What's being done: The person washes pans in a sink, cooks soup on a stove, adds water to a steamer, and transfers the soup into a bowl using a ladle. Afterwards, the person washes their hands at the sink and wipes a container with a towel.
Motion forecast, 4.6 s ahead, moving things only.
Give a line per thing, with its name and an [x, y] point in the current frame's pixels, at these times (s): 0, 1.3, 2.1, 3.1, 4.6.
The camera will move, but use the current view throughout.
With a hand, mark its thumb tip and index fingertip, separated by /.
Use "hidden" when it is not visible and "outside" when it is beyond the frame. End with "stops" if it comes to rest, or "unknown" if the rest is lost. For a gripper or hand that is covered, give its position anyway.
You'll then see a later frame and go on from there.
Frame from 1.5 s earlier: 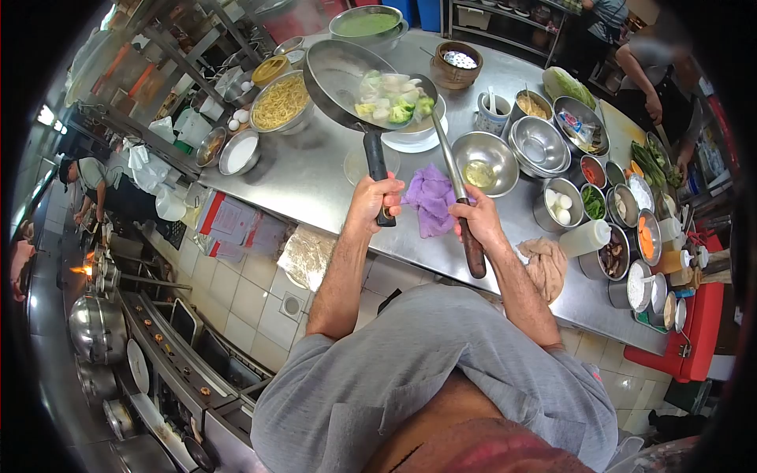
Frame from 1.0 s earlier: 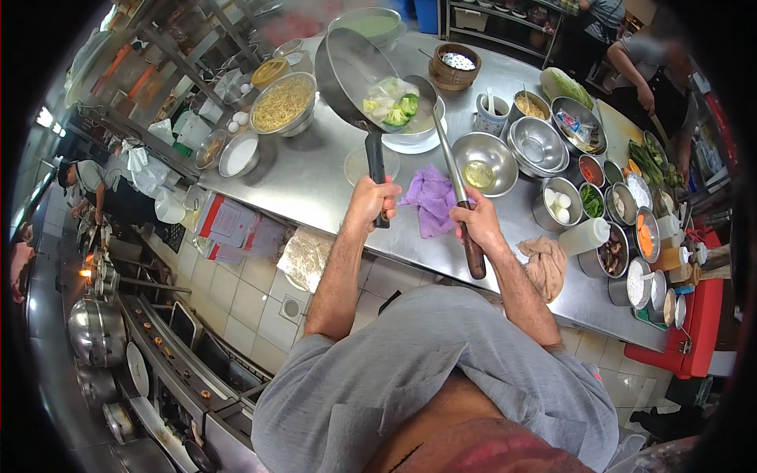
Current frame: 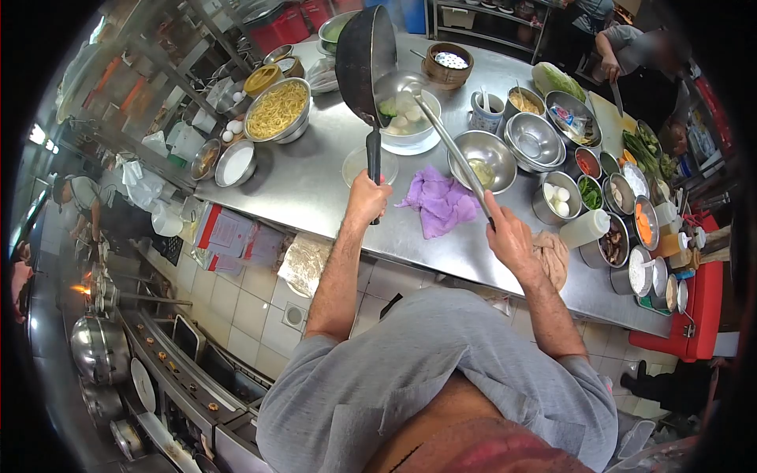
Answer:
metal frying pan with black handle: [365, 69] [251, 184] [269, 245] [345, 332] outside
long metal ladle with dark handle: [452, 148] [438, 172] [445, 168] [468, 217] outside
left hand: [390, 189]/[381, 179] [320, 277]/[314, 267] [360, 331]/[352, 323] [450, 392]/[440, 386] outside
right hand: [493, 227]/[490, 192] [441, 222]/[441, 203] [466, 215]/[465, 197] [551, 269]/[543, 275] outside

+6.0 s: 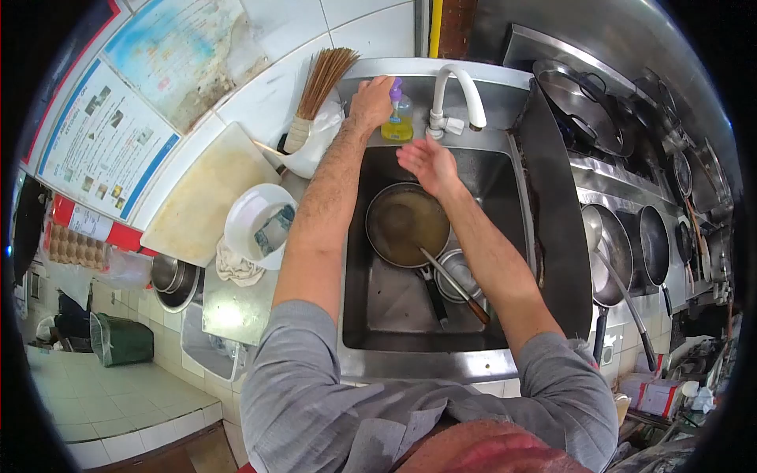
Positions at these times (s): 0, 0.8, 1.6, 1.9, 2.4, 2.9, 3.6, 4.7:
left hand: [387, 98]/[395, 79] [453, 136]/[463, 126] [461, 130]/[459, 122] [449, 165]/[458, 169] [478, 171]/[465, 174] [457, 168]/[456, 168] [461, 130]/[458, 125] outside
right hand: [429, 134]/[413, 141] [469, 150]/[466, 166] [469, 156]/[462, 152] [457, 166]/[443, 175] [473, 180]/[457, 173] [451, 169]/[448, 168] [505, 334]/[499, 337] outside

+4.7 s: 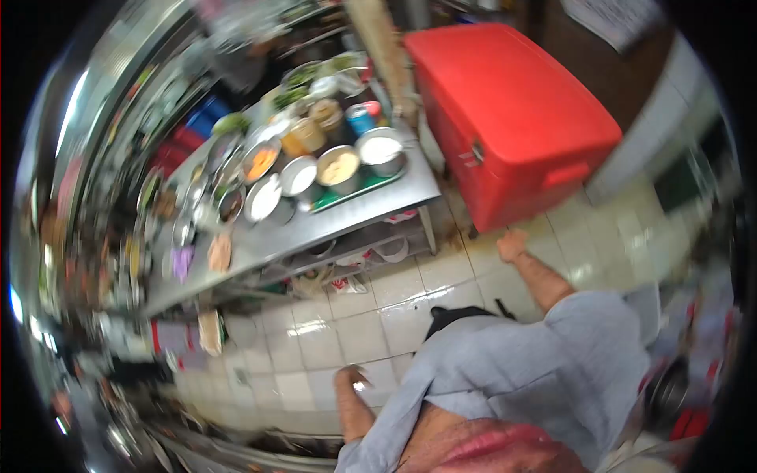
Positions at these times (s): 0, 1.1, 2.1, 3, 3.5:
yellow striped towel: [381, 53] outside outside [556, 18] [556, 18]
left hand: [324, 351]/[328, 354] [455, 27]/[446, 27] [488, 56]/[468, 57] [611, 125]/[610, 125] [629, 154]/[625, 154]
right hand: [485, 257]/[483, 248] [530, 36]/[525, 31] [632, 85]/[624, 75] [636, 148]/[632, 146] [637, 144]/[634, 149]

